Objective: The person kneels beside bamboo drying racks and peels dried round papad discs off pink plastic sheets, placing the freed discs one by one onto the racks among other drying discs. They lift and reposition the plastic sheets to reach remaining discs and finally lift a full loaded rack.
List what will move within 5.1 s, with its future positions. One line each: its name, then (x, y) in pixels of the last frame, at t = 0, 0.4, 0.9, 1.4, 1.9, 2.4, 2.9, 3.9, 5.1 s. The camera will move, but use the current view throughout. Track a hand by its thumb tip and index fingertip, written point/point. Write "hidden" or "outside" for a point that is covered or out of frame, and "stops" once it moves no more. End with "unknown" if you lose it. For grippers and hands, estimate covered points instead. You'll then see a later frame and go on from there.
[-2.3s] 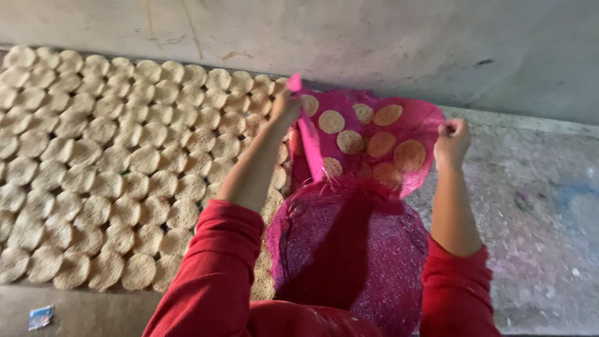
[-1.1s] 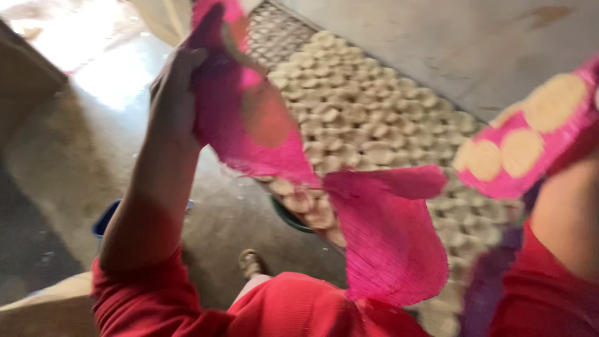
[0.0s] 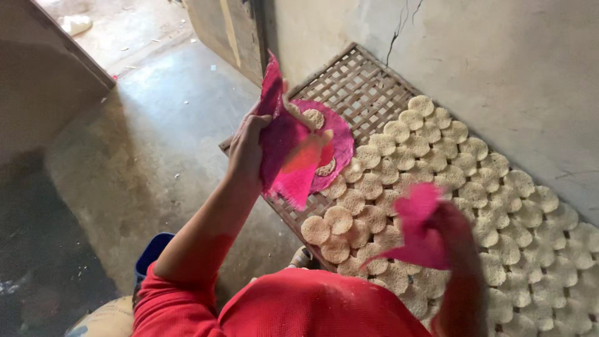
pink round plastic sheet: (288, 145) (302, 151) (301, 155) (301, 146) (307, 157) stops
folded pink plastic sheet: (416, 229) (535, 271) (470, 271) stops
round papad disc: hidden (327, 143) (337, 157) (337, 157) (332, 151) (405, 98) stops
round papad disc: hidden (290, 130) (311, 142) (311, 142) (307, 139) (327, 119) (343, 101) (389, 82) (389, 82)
round papad disc: hidden (302, 145) (302, 152) (302, 152) (302, 152) (302, 152) (302, 152) (299, 156) (372, 68)
round papad disc: hidden (274, 148) (283, 139) (283, 139) (283, 139) (283, 139) (283, 139) (282, 148) (330, 64)
round papad disc: hidden (281, 175) (274, 157) stops
left hand: (264, 120)/(273, 97) (252, 144)/(257, 133) (291, 116)/(294, 105) (294, 102)/(296, 97) (306, 124)/(302, 120) (327, 103)/(329, 100) (349, 98)/(348, 94) (280, 144)/(282, 136) (338, 70)/(335, 71)
right hand: (434, 217)/(432, 208) (546, 260)/(557, 253) (350, 138)/(352, 125) (345, 108)/(352, 99) (329, 148)/(331, 146) (406, 85)/(416, 83) (377, 80)/(376, 85) (300, 158)/(303, 148) (376, 62)/(386, 48)

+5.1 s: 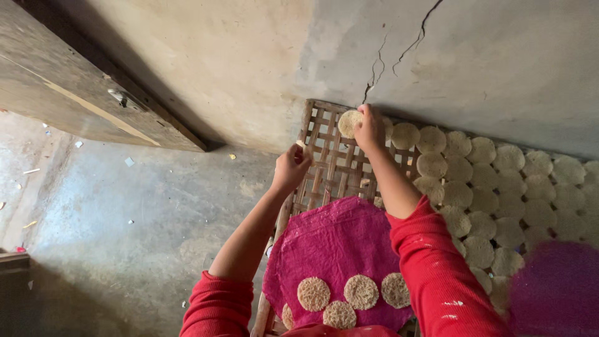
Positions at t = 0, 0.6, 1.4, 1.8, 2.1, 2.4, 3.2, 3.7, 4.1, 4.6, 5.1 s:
round papad disc: (300, 147) (323, 119) stops
round papad disc: (396, 290) (396, 290) (396, 290) (392, 286) (406, 272) (418, 178) (408, 159) stops
round papad disc: (361, 292) (361, 292) (361, 292) (359, 290) (370, 297) (370, 279) (365, 180) (375, 151) stops
round papad disc: (339, 315) (339, 315) (339, 315) (339, 315) (339, 315) (339, 315) (339, 315) (339, 315) (340, 312) (337, 333) (360, 213)
round papad disc: (314, 294) (314, 294) (314, 294) (314, 294) (314, 294) (314, 294) (314, 294) (315, 290) (318, 289) (302, 304) (302, 277)
left hand: (315, 149)/(309, 149) (324, 111)/(320, 107) (330, 244)/(336, 228) (352, 291)/(350, 269) (365, 299)/(363, 294) (362, 268)/(364, 264) (357, 201)/(350, 184) (307, 284)/(304, 267) (313, 278)/(320, 266) (298, 292)/(309, 276) (299, 265)/(304, 251)
right hand: (350, 114)/(356, 94) (325, 112)/(326, 106) (385, 213)/(388, 203) (385, 302)/(388, 286) (407, 262)/(408, 263) (414, 168)/(422, 156) (365, 167)/(361, 161) (379, 145)/(383, 125) (341, 305)/(340, 290) (346, 332)/(343, 323) (358, 206)/(355, 199)

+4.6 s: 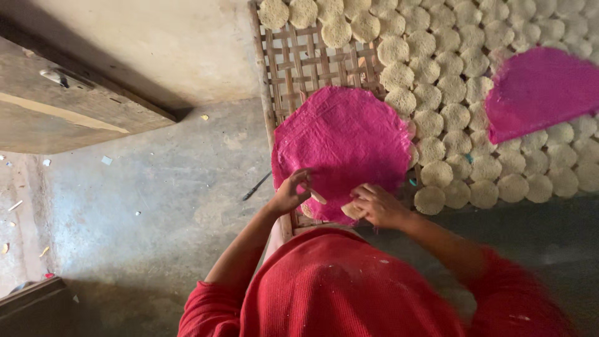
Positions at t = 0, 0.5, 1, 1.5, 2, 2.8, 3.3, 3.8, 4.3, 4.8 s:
pink round plastic sheet: (343, 152) (343, 152) (343, 152) (343, 152) (343, 152) (332, 159) (356, 156) (567, 65) (552, 85) (552, 85)
round papad disc: (354, 210) (338, 96) (307, 33) stops
round papad disc: (315, 195) (307, 171) (294, 134) (284, 102) (282, 56) (281, 40) stops
left hand: (310, 192)/(314, 176) (301, 167)/(301, 154) (293, 135)/(286, 120) (282, 105)/(275, 89) (279, 92)/(256, 71) (283, 170)/(273, 155) (315, 167)/(315, 156) (288, 160)/(287, 149) (291, 151)/(284, 134) (288, 147)/(278, 142)
right hand: (362, 209)/(357, 203) (335, 94)/(330, 90) (312, 51)/(302, 35) (312, 57)/(306, 40) (283, 43)/(279, 42) (285, 32)/(287, 1) (339, 130)/(323, 121) (590, 79)/outside (362, 116)/(373, 104) (317, 124)/(315, 122)

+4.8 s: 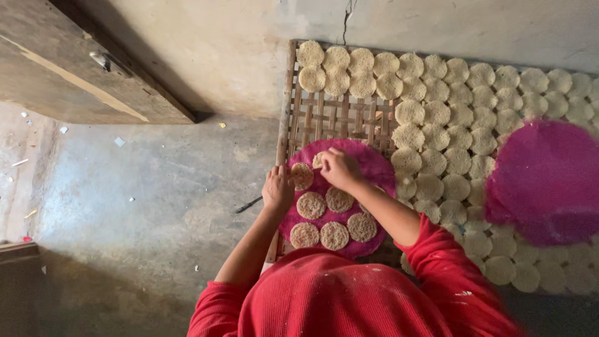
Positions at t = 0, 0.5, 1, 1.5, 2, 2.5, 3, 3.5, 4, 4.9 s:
round papad disc: (321, 161) (379, 110) (387, 110) stops
round papad disc: (300, 176) (301, 176) (313, 175) (355, 112) (359, 107) stops
round papad disc: (340, 198) (340, 198) (340, 198) (340, 198) (340, 198) (342, 188) (355, 160) (350, 105) (333, 105) (333, 105)
round papad disc: (311, 205) (311, 205) (311, 205) (314, 201) (313, 202) (320, 201) (296, 190) (294, 175) (293, 156) (307, 102)
left hand: (292, 175)/(285, 167) (304, 167)/(294, 168) (319, 161)/(308, 156) (309, 194)/(306, 179) (305, 199)/(303, 186) (320, 205)/(324, 192) (294, 174)/(293, 171) (293, 162)/(291, 158) (295, 149)/(294, 142) (284, 192)/(270, 184)
right hand: (325, 160)/(324, 158) (375, 100)/(384, 86) (334, 139)/(334, 139) (358, 103)/(356, 94) (346, 140)/(346, 131) (345, 197)/(337, 190) (357, 135)/(352, 137) (343, 95)/(346, 83) (314, 112)/(316, 111) (312, 101)/(312, 82)

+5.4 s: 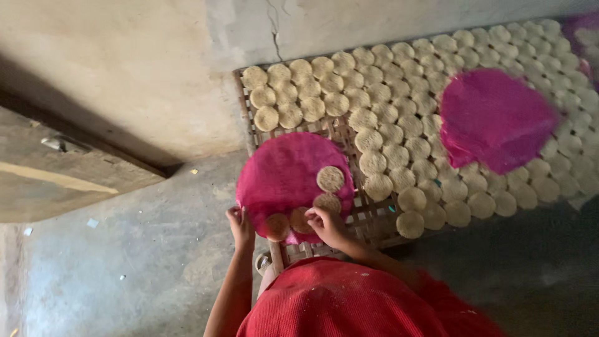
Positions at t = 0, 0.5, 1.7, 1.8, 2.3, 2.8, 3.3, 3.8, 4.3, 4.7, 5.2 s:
pink round plastic sheet: (294, 185) (294, 180) (285, 179) (282, 182) (282, 180) (288, 181) (291, 189) (290, 190) (289, 186) (265, 185) (267, 188)
round papad disc: (301, 220) (293, 225) (338, 171) (367, 162) (382, 208) stops
round papad disc: (330, 179) (330, 179) (330, 179) (330, 179) (332, 175) (351, 194) (390, 235) (406, 231) (393, 218) stops
round papad disc: (276, 227) (276, 227) (276, 227) (276, 227) (276, 227) (276, 227) (276, 227) (276, 227) (295, 228) (332, 172) (339, 124)
left hand: (250, 199)/(243, 200) (269, 208)/(277, 206) (286, 210)/(286, 196) (283, 215)/(283, 201) (314, 186)/(304, 168) (328, 192)/(316, 176) (293, 203)/(288, 180) (263, 219)/(231, 210) (272, 230)/(274, 219) (236, 210)/(252, 203) (250, 226)/(255, 224)
right hand: (305, 220)/(304, 212) (288, 216)/(288, 208) (341, 170)/(337, 166) (367, 164)/(365, 159) (385, 204)/(389, 192) (324, 185)/(324, 181) (364, 224)/(364, 217) (386, 228)/(398, 216) (285, 233)/(291, 220) (334, 161)/(333, 159) (341, 117)/(343, 103)

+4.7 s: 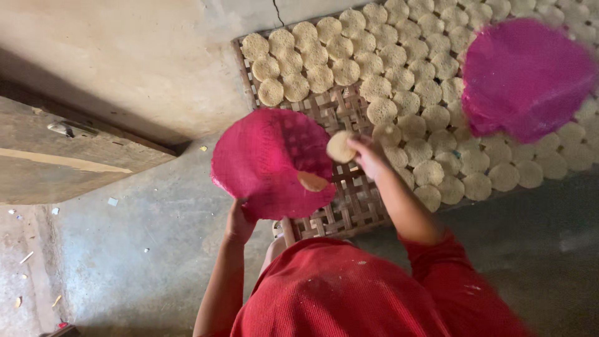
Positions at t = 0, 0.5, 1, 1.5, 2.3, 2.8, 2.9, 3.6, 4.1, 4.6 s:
pink round plastic sheet: (273, 163) (276, 165) (266, 147) (224, 194) (208, 197) (505, 174) (548, 202) outside outside outside
pink round plastic sheet: (530, 79) (530, 79) (530, 79) (530, 79) (530, 79) (530, 79) (530, 79) (557, 74) outside outside
folded pink plastic sheet: (480, 124) (480, 124) (480, 124) (480, 124) (480, 124) (480, 124) (480, 124) (492, 108) outside hidden
round papad disc: (342, 147) (348, 95) (350, 95) (350, 95) (350, 95) (350, 95) (350, 95) hidden hidden hidden
round papad disc: (313, 181) (313, 181) (310, 165) (353, 115) (345, 118) (359, 120) (359, 120) hidden hidden hidden
left hand: (245, 190)/(260, 181) (261, 205)/(265, 202) (278, 184)/(285, 180) (207, 217)/(213, 206) (216, 196)/(213, 185) (501, 176)/(514, 164) (498, 134)/(501, 124) (518, 70)/(520, 65) outside outside
right hand: (344, 135)/(343, 133) (350, 86)/(353, 70) (302, 172)/(302, 176) (355, 98)/(353, 97) (343, 102)/(350, 105) (547, 187)/(564, 182) outside outside outside outside

